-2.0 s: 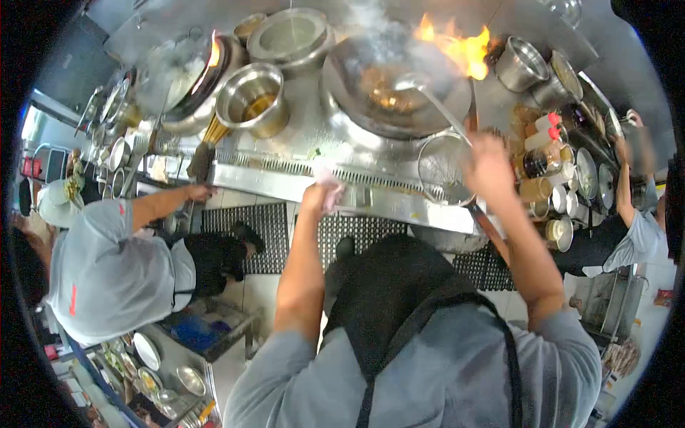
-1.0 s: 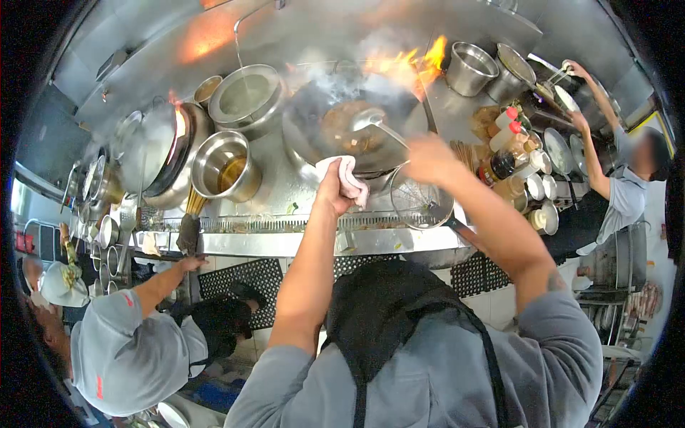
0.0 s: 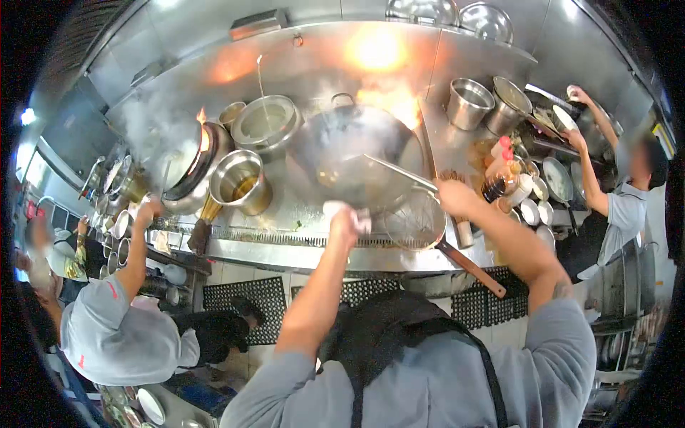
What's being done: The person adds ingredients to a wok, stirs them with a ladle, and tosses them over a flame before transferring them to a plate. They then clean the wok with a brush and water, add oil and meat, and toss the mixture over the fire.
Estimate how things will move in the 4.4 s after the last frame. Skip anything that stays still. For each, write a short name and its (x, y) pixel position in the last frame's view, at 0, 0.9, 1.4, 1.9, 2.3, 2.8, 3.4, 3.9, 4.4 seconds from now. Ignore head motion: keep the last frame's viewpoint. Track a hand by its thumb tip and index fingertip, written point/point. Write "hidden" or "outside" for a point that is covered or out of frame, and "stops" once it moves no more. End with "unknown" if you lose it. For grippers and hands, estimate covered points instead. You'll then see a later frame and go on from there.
large steel wok: (354, 158) (355, 161) (356, 158) (351, 166) (347, 164) (343, 146) (323, 139) (341, 148) (351, 146)
long metal ladle with wooden grip: (411, 177) (413, 177) (408, 175) (421, 187) (413, 187) (360, 155) (247, 170) (317, 99) (400, 149)
pale pink cloth: (347, 215) (347, 219) (347, 204) (342, 215) (347, 221) (343, 193) (333, 195) (343, 192) (348, 194)
left hand: (350, 205)/(351, 205) (353, 219)/(353, 219) (352, 201)/(350, 202) (347, 206)/(349, 206) (352, 217)/(353, 217) (351, 187)/(352, 189) (338, 175)/(345, 179) (352, 188)/(353, 188) (350, 188)/(353, 187)
right hand: (444, 199)/(441, 188) (447, 205)/(447, 196) (443, 197)/(440, 190) (461, 206)/(456, 198) (443, 238)/(447, 224) (401, 197)/(403, 182) (265, 170)/(267, 169) (364, 107)/(360, 98) (441, 177)/(440, 167)

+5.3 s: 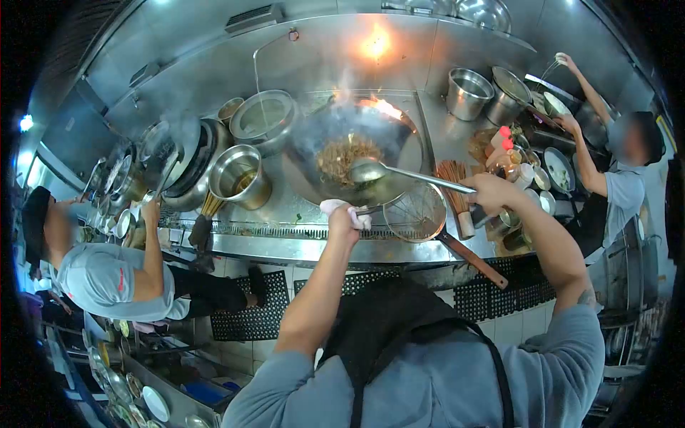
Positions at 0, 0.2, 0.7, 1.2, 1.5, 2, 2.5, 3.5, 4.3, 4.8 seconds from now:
large steel wok: (351, 155) (357, 148) (351, 151) (348, 145) (352, 139) (353, 158) (352, 155) (349, 138) stops
long metal ladle with wooden grip: (428, 178) (411, 166) (387, 161) (421, 172) (421, 167) (424, 182) (404, 165) (398, 142) (391, 154) (395, 157)
pale pink cloth: (345, 211) (346, 190) (348, 205) (345, 197) (349, 197) (346, 217) (345, 214) (344, 186) stops
left hand: (351, 198)/(352, 199) (349, 184)/(351, 184) (353, 197)/(355, 199) (350, 194)/(352, 193) (351, 189)/(353, 190) (352, 203)/(350, 209) (351, 212)/(351, 213) (350, 180)/(353, 181) stops
right hand: (467, 197)/(458, 186) (448, 186)/(443, 179) (423, 188)/(417, 173) (466, 193)/(455, 181) (452, 186)/(441, 176) (463, 202)/(453, 190) (445, 194)/(437, 177) (412, 176)/(414, 168) (421, 183)/(419, 168) (438, 190)/(429, 171)

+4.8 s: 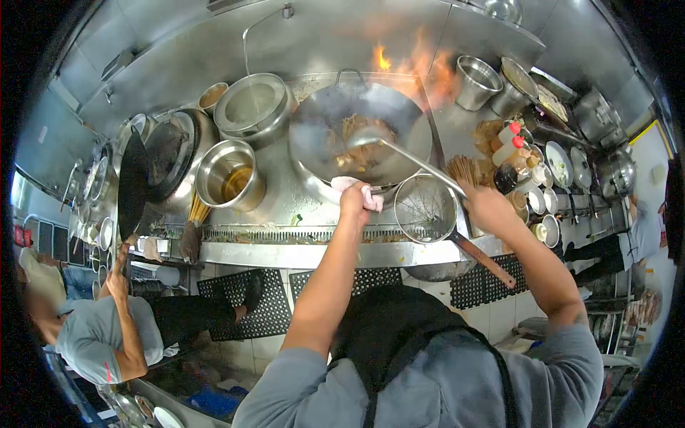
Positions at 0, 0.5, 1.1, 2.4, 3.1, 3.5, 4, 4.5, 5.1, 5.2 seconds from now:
large steel wok: (361, 135) (375, 150) (377, 164) (365, 140) (359, 135) (368, 142) (371, 151) (375, 136) (366, 141) (361, 152)
long metal ladle with wooden grip: (422, 164) (457, 182) (455, 187) (444, 181) (435, 181) (440, 174) (456, 173) (417, 174) (424, 181) (437, 181)
pale pink cloth: (358, 190) (363, 199) (363, 230) (357, 196) (357, 191) (355, 197) (368, 221) (357, 203) (345, 204) (340, 224)
left hand: (364, 185)/(366, 187) (367, 193)/(371, 194) (367, 211)/(369, 216) (361, 188)/(366, 190) (364, 182)/(368, 181) (357, 191)/(359, 192) (370, 209)/(374, 210) (369, 214)/(365, 209) (347, 200)/(349, 199) (348, 210)/(351, 208)
right hand: (468, 203)/(458, 181) (498, 202)/(482, 188) (494, 209)/(479, 195) (474, 230)/(478, 219) (470, 227)/(470, 210) (479, 200)/(469, 187) (486, 224)/(487, 204) (425, 198)/(425, 205) (441, 205)/(429, 205) (452, 207)/(443, 206)

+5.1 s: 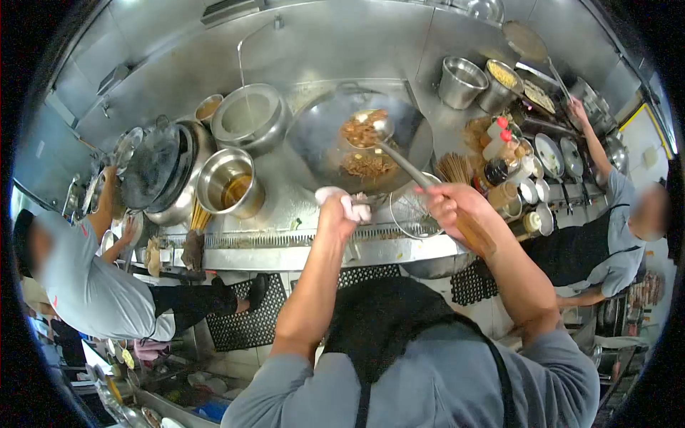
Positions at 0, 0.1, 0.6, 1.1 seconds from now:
large steel wok: (360, 141) (355, 151) (350, 134) (349, 164)
long metal ladle with wooden grip: (415, 173) (427, 172) (365, 166) (403, 199)
pale pink cloth: (342, 201) (339, 220) (324, 196) (327, 235)
left hand: (344, 198)/(347, 196) (346, 207)/(349, 205) (337, 206)/(337, 201) (337, 234)/(337, 230)
right hand: (432, 194)/(421, 195) (443, 196)/(435, 196) (377, 190)/(371, 190) (429, 226)/(421, 224)

